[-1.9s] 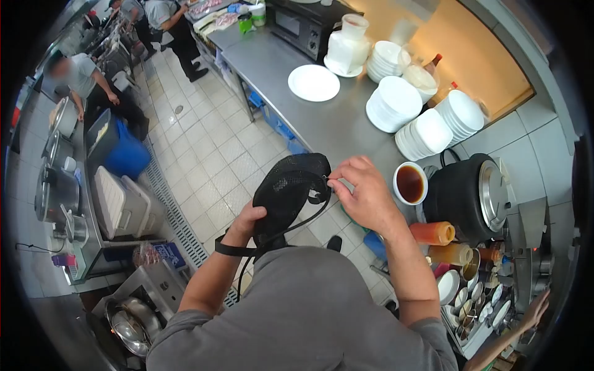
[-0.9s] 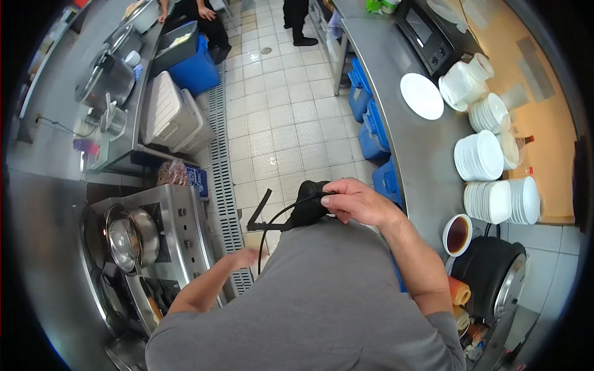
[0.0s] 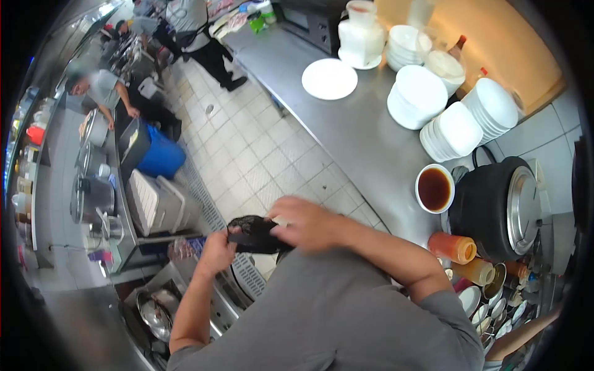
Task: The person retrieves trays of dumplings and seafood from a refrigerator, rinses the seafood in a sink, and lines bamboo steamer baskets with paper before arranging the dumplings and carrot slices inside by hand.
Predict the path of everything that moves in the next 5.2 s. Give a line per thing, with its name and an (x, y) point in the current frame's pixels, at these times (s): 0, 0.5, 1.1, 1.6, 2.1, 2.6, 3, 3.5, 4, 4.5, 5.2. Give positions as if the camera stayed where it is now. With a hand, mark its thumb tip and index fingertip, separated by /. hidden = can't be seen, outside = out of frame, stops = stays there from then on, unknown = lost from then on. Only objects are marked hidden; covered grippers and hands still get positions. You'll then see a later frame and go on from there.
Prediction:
left hand: (238, 234)/(237, 235) (248, 265)/(246, 269) (259, 304)/(263, 311) (255, 326)/(262, 333) (243, 325)/(259, 326) (255, 342)/(268, 337) (294, 367)/(295, 365) outside outside outside outside
right hand: (277, 231)/(273, 223) (394, 287)/(395, 291) (401, 301)/(400, 301) (382, 282)/(384, 277) (253, 230)/(249, 226) (213, 235)/(228, 239) (209, 287)/(220, 286) outside outside outside outside

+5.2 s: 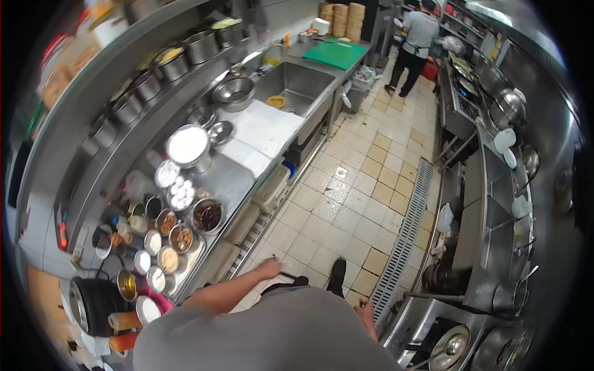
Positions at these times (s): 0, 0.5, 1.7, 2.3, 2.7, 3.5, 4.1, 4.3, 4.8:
small bamboo steamer basket: (357, 7) (357, 7) (357, 7) (357, 7) (357, 7) (358, 2) (342, 43) stops
small bamboo steamer basket: (341, 8) (341, 8) (341, 8) (341, 8) (341, 8) (341, 8) (354, 17) (349, 50) (346, 56)
left hand: (284, 268)/(277, 272) (356, 199)/(352, 200) (374, 86)/(372, 85) unknown
right hand: (354, 305)/(357, 303) (401, 204)/(404, 199) (443, 37)/(440, 39) unknown

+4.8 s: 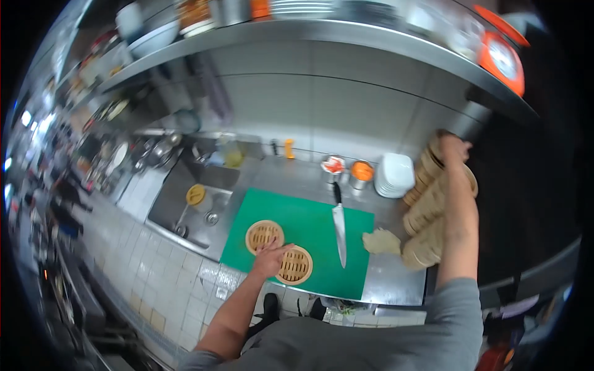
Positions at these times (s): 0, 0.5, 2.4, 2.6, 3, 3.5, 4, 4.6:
larger bamboo steamer basket: (444, 148) (314, 224) hidden hidden hidden hidden (310, 227) (310, 227)
left hand: (280, 257)/(292, 246) (277, 247)/(281, 224) (118, 274)/(118, 272) (99, 248)/(101, 249) (104, 248)/(107, 251) (102, 253)/(103, 256) (123, 249)/(125, 248) (180, 270)/(187, 266)
right hand: (446, 140)/(448, 141) (321, 246)/(312, 236) (156, 247)/(159, 246) (142, 244)/(146, 244) (108, 236)/(113, 235) (120, 246)/(124, 246) (147, 326)/(152, 329) (194, 360)/(197, 361)

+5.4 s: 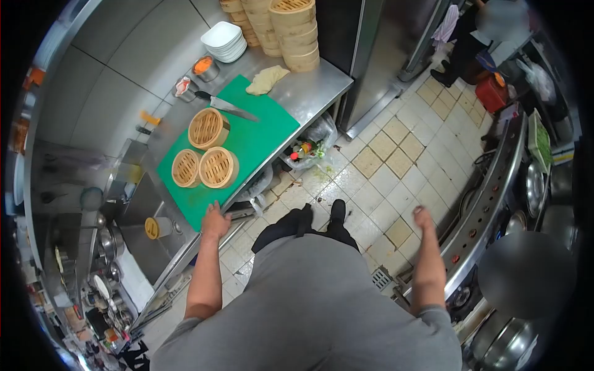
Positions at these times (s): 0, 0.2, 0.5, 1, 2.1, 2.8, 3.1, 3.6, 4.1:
refrigerator door: (382, 70) (382, 70) (382, 70) (382, 70) (464, 49) (463, 46) (459, 44) (452, 45) (460, 39)
left hand: (230, 216)/(215, 202) (234, 218)/(215, 201) (236, 218)/(214, 201) (236, 210)/(225, 199) (402, 120)/(388, 104) (383, 40)/(378, 43) outside outside outside
right hand: (413, 209)/(416, 207) (436, 157)/(436, 155) (384, 176)/(383, 168) (388, 3)/outside (535, 76)/(524, 62) (534, 59)/(530, 53) (532, 53)/(527, 46) (528, 42)/(523, 37) (530, 47)/(526, 41)

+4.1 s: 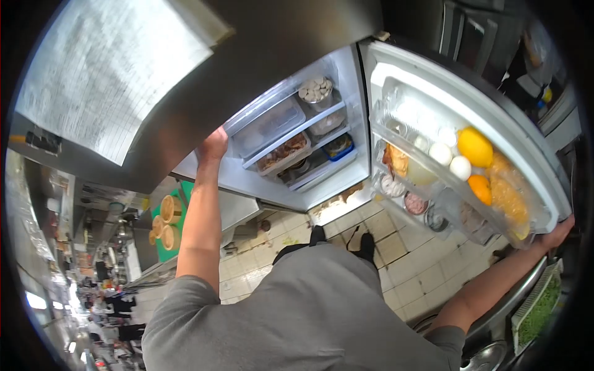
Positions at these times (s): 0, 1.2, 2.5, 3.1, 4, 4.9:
refrigerator door: (459, 153) (449, 161) stops
clear tray of dumplings: hidden (275, 133) (276, 140) (273, 140) (277, 144) (279, 145)
left hand: (219, 118)/(215, 113) (231, 182)/(216, 175) (236, 175)/(245, 166) (235, 175)/(238, 167) (240, 184)/(251, 163) (239, 186)/(251, 162)
right hand: (576, 214)/(577, 191) (273, 136)/(272, 124) (265, 159)/(260, 151) (259, 166)/(243, 147) (280, 154)/(266, 137) (282, 165)/(264, 151)

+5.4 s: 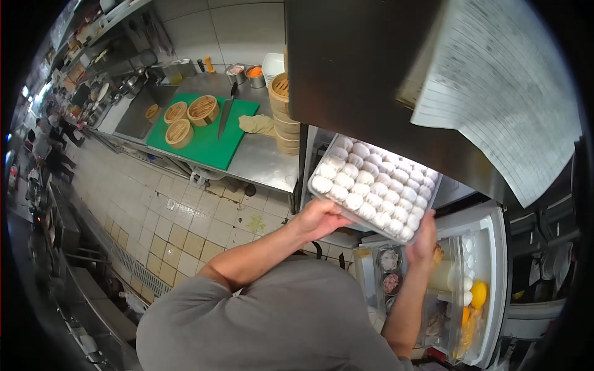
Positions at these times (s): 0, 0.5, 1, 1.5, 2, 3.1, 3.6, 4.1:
clear tray of dumplings: (375, 185) (342, 230) (342, 228) (327, 221) (327, 212) (332, 190) (315, 205) (313, 203)
left hand: (339, 209)/(355, 188) (286, 277)/(307, 253) (300, 283)/(311, 259) (298, 266)/(308, 251) (290, 256)/(302, 255) (284, 194)/(283, 198) (260, 197)/(263, 196) (257, 201)/(259, 200)
right hand: (430, 210)/(422, 200) (377, 281)/(383, 264) (378, 263)/(379, 248) (361, 241)/(358, 235) (363, 235)/(361, 232) (377, 206)/(370, 210) (354, 237)/(348, 237) (354, 230)/(349, 229)

